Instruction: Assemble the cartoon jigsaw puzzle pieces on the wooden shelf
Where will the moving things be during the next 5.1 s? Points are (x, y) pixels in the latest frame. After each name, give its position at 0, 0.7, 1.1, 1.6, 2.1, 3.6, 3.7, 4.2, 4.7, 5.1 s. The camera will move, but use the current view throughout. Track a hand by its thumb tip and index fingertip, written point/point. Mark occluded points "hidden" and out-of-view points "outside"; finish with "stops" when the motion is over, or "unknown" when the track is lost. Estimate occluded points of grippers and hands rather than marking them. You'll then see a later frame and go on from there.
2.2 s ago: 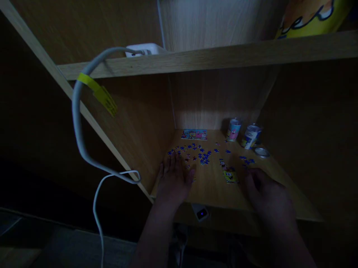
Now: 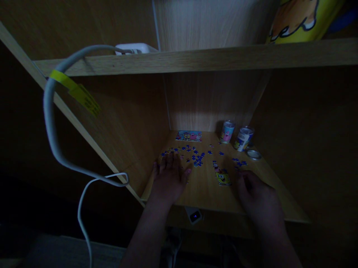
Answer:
small pale jigsaw piece: hidden hidden hidden hidden (209, 181) (214, 176) (214, 176) (215, 176) (211, 174) (209, 173)
left hand: (188, 169)/(180, 155) (182, 162)/(179, 160) (175, 165)/(177, 166) (178, 167)/(179, 168) (206, 180)/(211, 183) (198, 183)/(215, 176) (200, 185)/(217, 178) (200, 187)/(219, 178) (204, 179)/(210, 171) (164, 181)/(177, 168)

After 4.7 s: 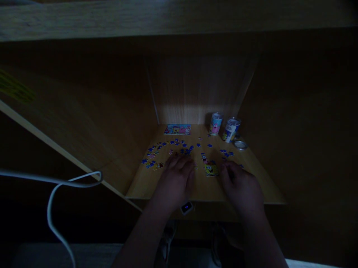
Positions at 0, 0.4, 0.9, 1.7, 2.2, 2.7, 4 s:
left hand: (191, 173)/(197, 164) (150, 178)/(163, 164) (166, 172)/(171, 170) stops
right hand: (223, 167)/(221, 169) (223, 168)/(221, 170) (223, 168)/(222, 169) (223, 168)/(222, 169) (223, 167)/(221, 169) (275, 167)/(255, 171) (224, 174)/(221, 161)

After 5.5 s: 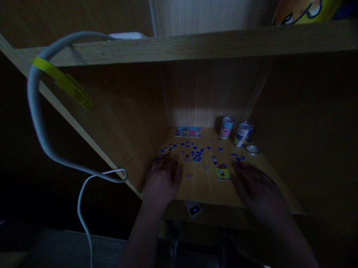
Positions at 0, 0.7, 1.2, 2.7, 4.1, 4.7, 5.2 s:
left hand: (178, 168)/(176, 163) (178, 167)/(174, 163) (176, 167)/(176, 165) (171, 171)/(177, 163) (162, 173)/(171, 164) (184, 172)/(190, 165) (177, 165)/(170, 170)

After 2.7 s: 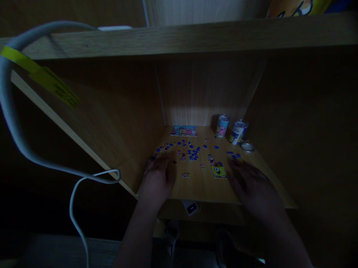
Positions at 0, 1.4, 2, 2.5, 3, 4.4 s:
left hand: (167, 171)/(173, 162) (158, 172)/(167, 164) (180, 172)/(186, 164) (174, 165)/(167, 170) (174, 164)/(165, 168) (175, 168)/(172, 172)

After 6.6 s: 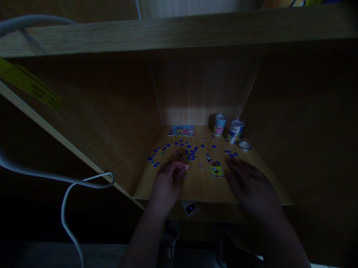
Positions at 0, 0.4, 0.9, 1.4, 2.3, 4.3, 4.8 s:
left hand: (183, 169)/(186, 168) (182, 168)/(188, 165) (177, 170)/(181, 164) (179, 169)/(183, 166) (180, 169)/(183, 166) unknown

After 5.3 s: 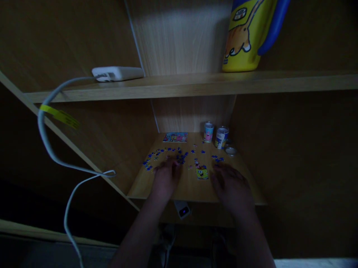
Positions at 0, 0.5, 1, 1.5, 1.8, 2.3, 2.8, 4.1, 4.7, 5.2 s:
pink and blue jigsaw piece: (178, 163) (184, 166) (190, 171) (190, 171) (192, 169) (192, 169) (192, 167) hidden hidden hidden
left hand: (179, 167)/(180, 168) (183, 168)/(185, 170) (188, 173)/(191, 173) (188, 171)/(192, 171) (189, 171)/(193, 171) (189, 170)/(195, 169) (186, 169)/(194, 169) (188, 174)/(194, 174) (190, 172)/(194, 173) (190, 173)/(198, 171)
right hand: (215, 175)/(214, 168) (215, 175)/(214, 169) (217, 182)/(208, 176) (212, 184)/(202, 179) (211, 185)/(201, 183) stops

